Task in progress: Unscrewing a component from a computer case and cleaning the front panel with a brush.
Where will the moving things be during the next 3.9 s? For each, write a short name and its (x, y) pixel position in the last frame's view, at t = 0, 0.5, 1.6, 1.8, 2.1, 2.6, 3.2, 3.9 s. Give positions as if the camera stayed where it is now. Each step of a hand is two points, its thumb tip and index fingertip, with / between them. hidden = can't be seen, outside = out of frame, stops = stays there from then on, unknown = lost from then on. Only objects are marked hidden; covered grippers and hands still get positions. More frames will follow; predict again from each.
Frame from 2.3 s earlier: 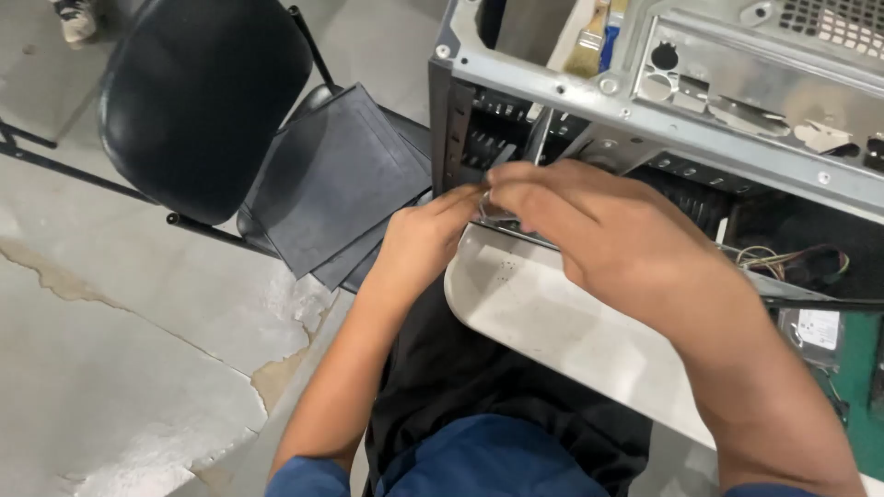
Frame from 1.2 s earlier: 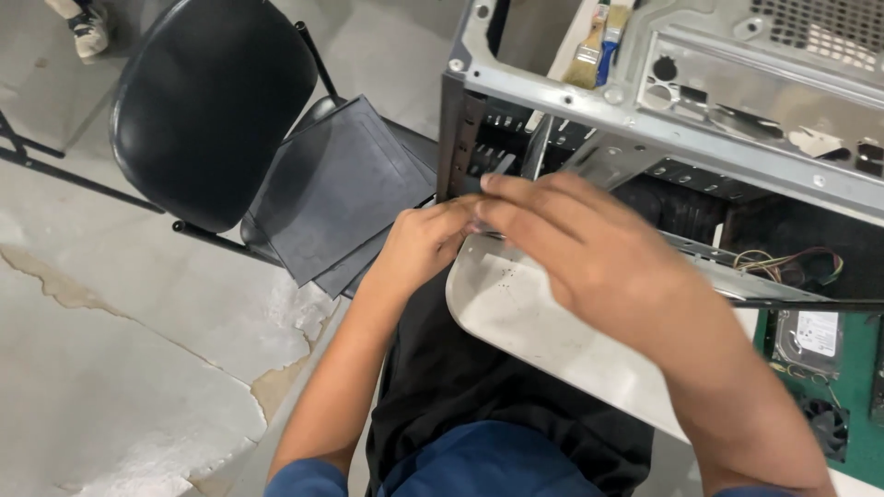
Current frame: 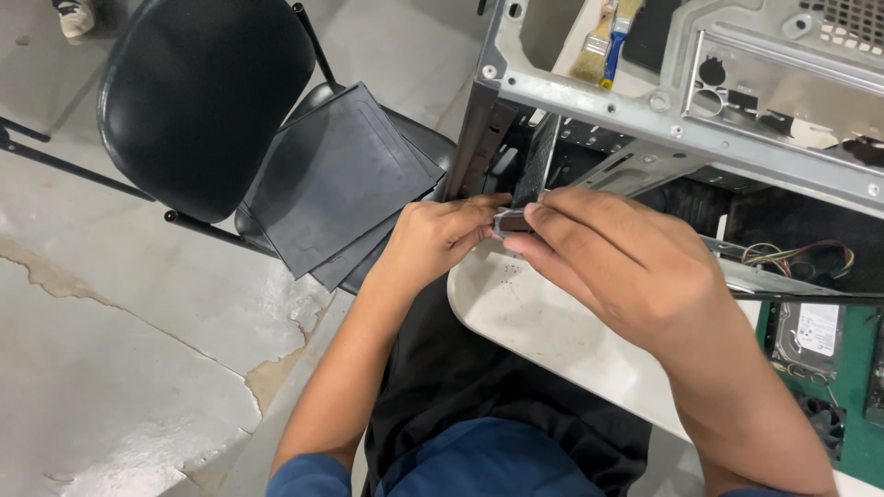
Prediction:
screwdriver with clear and black handle: (508, 222) (506, 224) (524, 216) (510, 222) (530, 216) (533, 222) (531, 227) hidden
right hand: (507, 242)/(537, 217) (511, 251)/(526, 216) (512, 241)/(553, 206) (603, 235)/(525, 217) (498, 240)/(567, 207) (502, 264)/(576, 211) (515, 253)/(562, 214) (575, 254)/(497, 235)

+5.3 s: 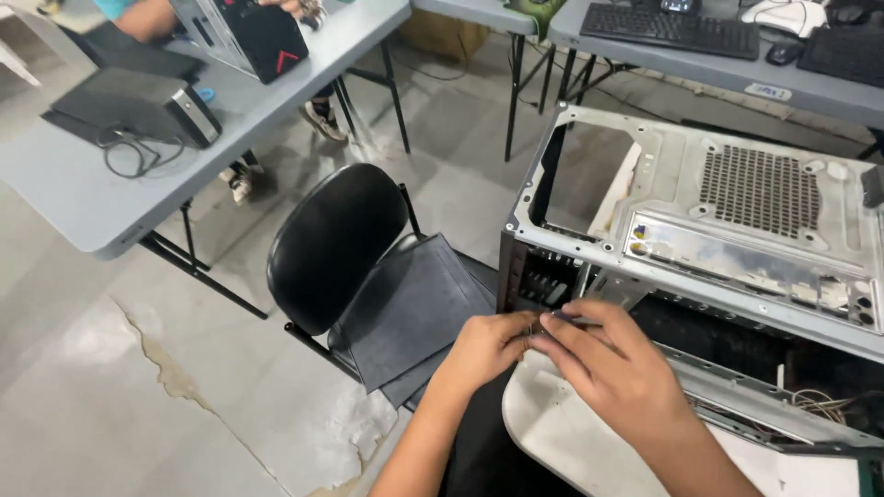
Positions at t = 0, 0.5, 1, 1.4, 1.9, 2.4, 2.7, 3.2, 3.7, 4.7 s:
screwdriver with clear and black handle: (550, 320) (567, 312) (568, 315) (564, 315) (567, 302) (558, 306) (562, 314) (568, 328) (581, 339) outside
left hand: (529, 340)/(541, 320) (544, 336)/(544, 325) (547, 333)/(545, 317) (542, 334)/(539, 318) (536, 326)/(541, 318) (531, 325)/(536, 328) (532, 330)/(533, 335) (553, 347)/(546, 319) (520, 350)/(513, 336) (732, 489)/(734, 490)
right hand: (537, 341)/(552, 314) (550, 334)/(556, 318) (559, 331)/(567, 320) (546, 326)/(556, 308) (548, 324)/(556, 304) (567, 317)/(555, 317) (546, 323)/(545, 327) (549, 330)/(572, 297) (565, 341)/(582, 314) outside

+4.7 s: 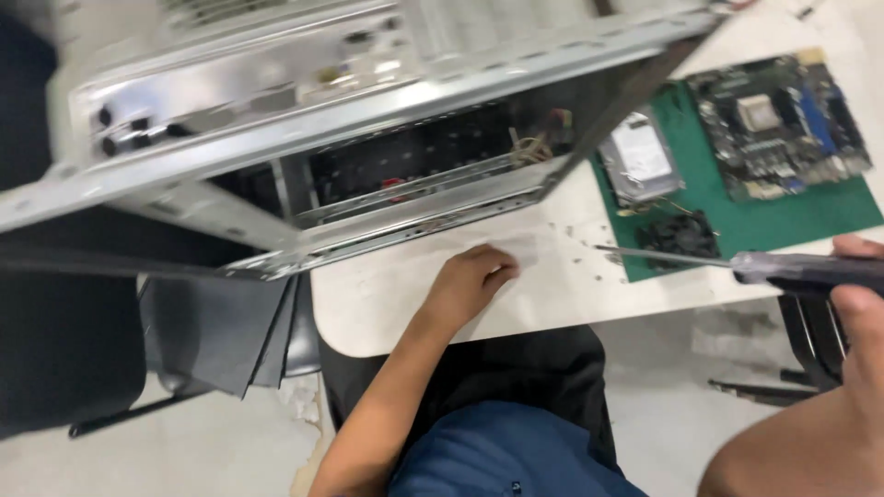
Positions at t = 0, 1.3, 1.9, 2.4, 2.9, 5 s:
screwdriver with clear and black handle: (746, 266) (718, 232) (606, 210) (562, 166) hidden (546, 141)
open metal computer case: (345, 124) (345, 124) (345, 124) (345, 124) (327, 95) outside
left hand: (513, 271)/(517, 269) (382, 288)/(395, 271) (308, 326)/(324, 305) (196, 326)/(178, 298) outside/(2, 75) outside
right hand: (848, 290)/(848, 248) (807, 258)/(836, 279) (644, 237)/(627, 211) (563, 167)/(570, 159) (615, 130)/(605, 105) outside/(51, 85)

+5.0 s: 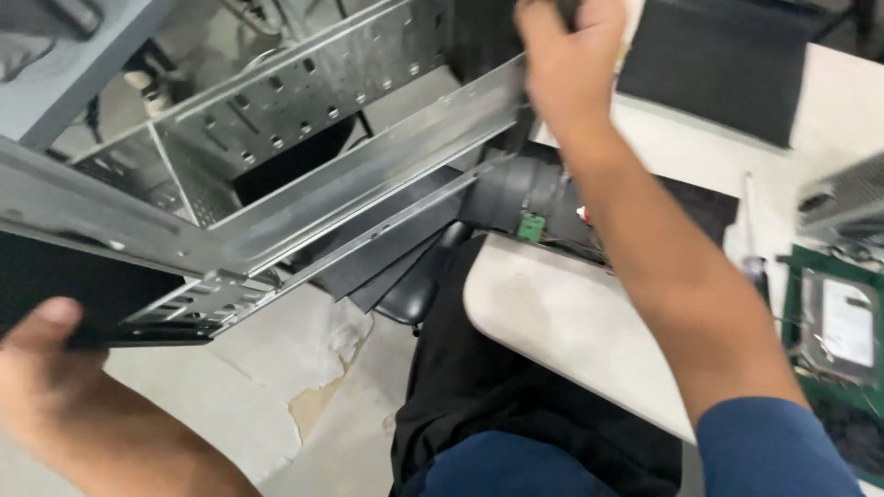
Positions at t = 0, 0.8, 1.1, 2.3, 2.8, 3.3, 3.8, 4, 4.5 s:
open metal computer case: (262, 166) (333, 207) (337, 210) (328, 201) stops
left hand: (69, 304)/(60, 304) (318, 313)/(306, 320) (320, 306)/(308, 320) (438, 315)/(412, 311) (520, 198)/(504, 206) (675, 297)/(698, 274) (692, 223)/(681, 209) (673, 244)/(666, 227) (629, 106)/(602, 124)
right hand: (492, 10)/(514, 32) (392, 148)/(385, 122) (400, 143)/(392, 130) (659, 419)/(679, 409) outside (792, 422)/(798, 426) (721, 426)/(715, 433) (707, 396)/(701, 394) (696, 351)/(699, 373)

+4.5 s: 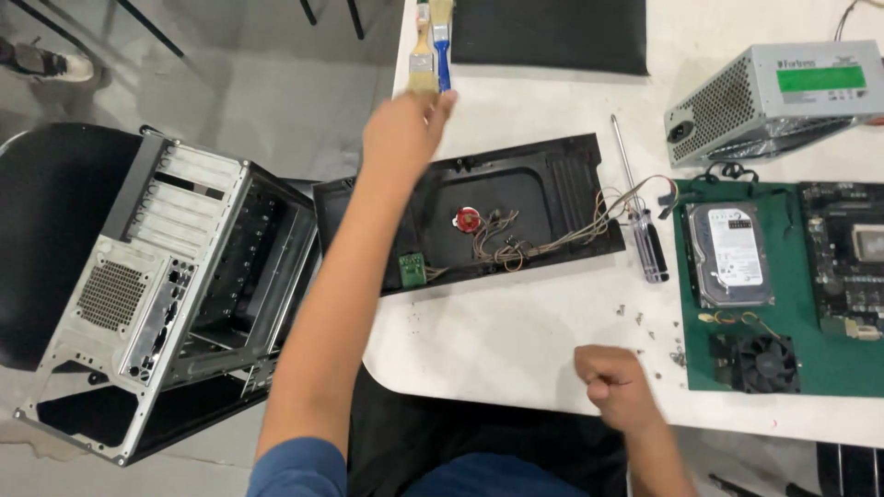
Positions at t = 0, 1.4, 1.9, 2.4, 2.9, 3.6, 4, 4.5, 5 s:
black front panel with wires: (470, 214) (470, 214) (470, 214) (457, 222) (485, 219) (479, 223) (485, 222) (497, 223) (492, 216)
brush with blue and yellow handle: (442, 48) (522, 285) (531, 343) (562, 319) (361, 284) (389, 326) (383, 313) (387, 327) (376, 317)
left hand: (453, 100)/(437, 124) (531, 319)/(516, 324) (311, 252)/(315, 252) (333, 272)/(329, 257) (360, 289)/(345, 262) (339, 293)/(334, 260) (335, 297)/(334, 259) (349, 295)/(341, 263) (338, 297)/(338, 262)
right hand: (592, 385)/(607, 389) (512, 382)/(543, 316) (556, 375)/(553, 360) (592, 339)/(598, 340) (386, 313)/(375, 293) (392, 335)/(389, 328) (386, 307)/(383, 307) (390, 318)/(387, 315) (375, 305)/(373, 308)

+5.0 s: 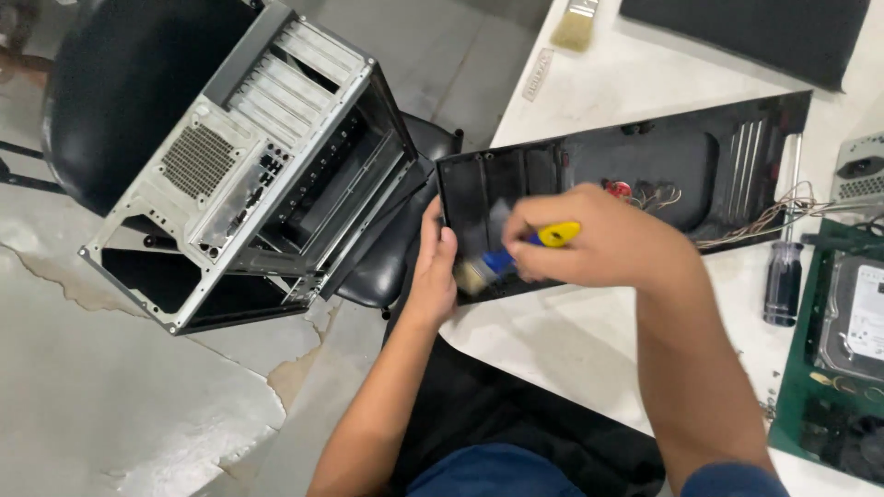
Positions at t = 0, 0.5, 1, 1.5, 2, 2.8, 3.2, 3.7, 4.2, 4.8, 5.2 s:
black front panel with wires: (619, 191) (613, 183) (617, 187) (618, 187) (623, 200) (622, 170) (651, 155) (670, 209) (672, 210) (658, 210) (658, 210)
brush with blue and yellow handle: (511, 255) (502, 218) (500, 200) (501, 196) (516, 208) (674, 275) (757, 284) (707, 285) (642, 299) (632, 302) (635, 302)
left hand: (442, 226)/(443, 190) (428, 220)/(433, 185) (432, 225)/(435, 189) (429, 223)/(428, 192) (447, 229)/(444, 195) (459, 203)/(447, 175) (510, 241)/(491, 219) (565, 313)/(556, 330) (661, 141)/(627, 137) (626, 117)/(603, 155) (617, 119)/(601, 150)
right hand: (512, 242)/(507, 245) (494, 222)/(486, 225) (496, 218)/(482, 214) (495, 215)/(488, 210) (521, 223)/(521, 220) (687, 293)/(661, 285) (764, 306)/(731, 299) (709, 301)/(680, 282) (641, 308)/(657, 315) (630, 313)/(659, 315) (637, 316)/(661, 320)

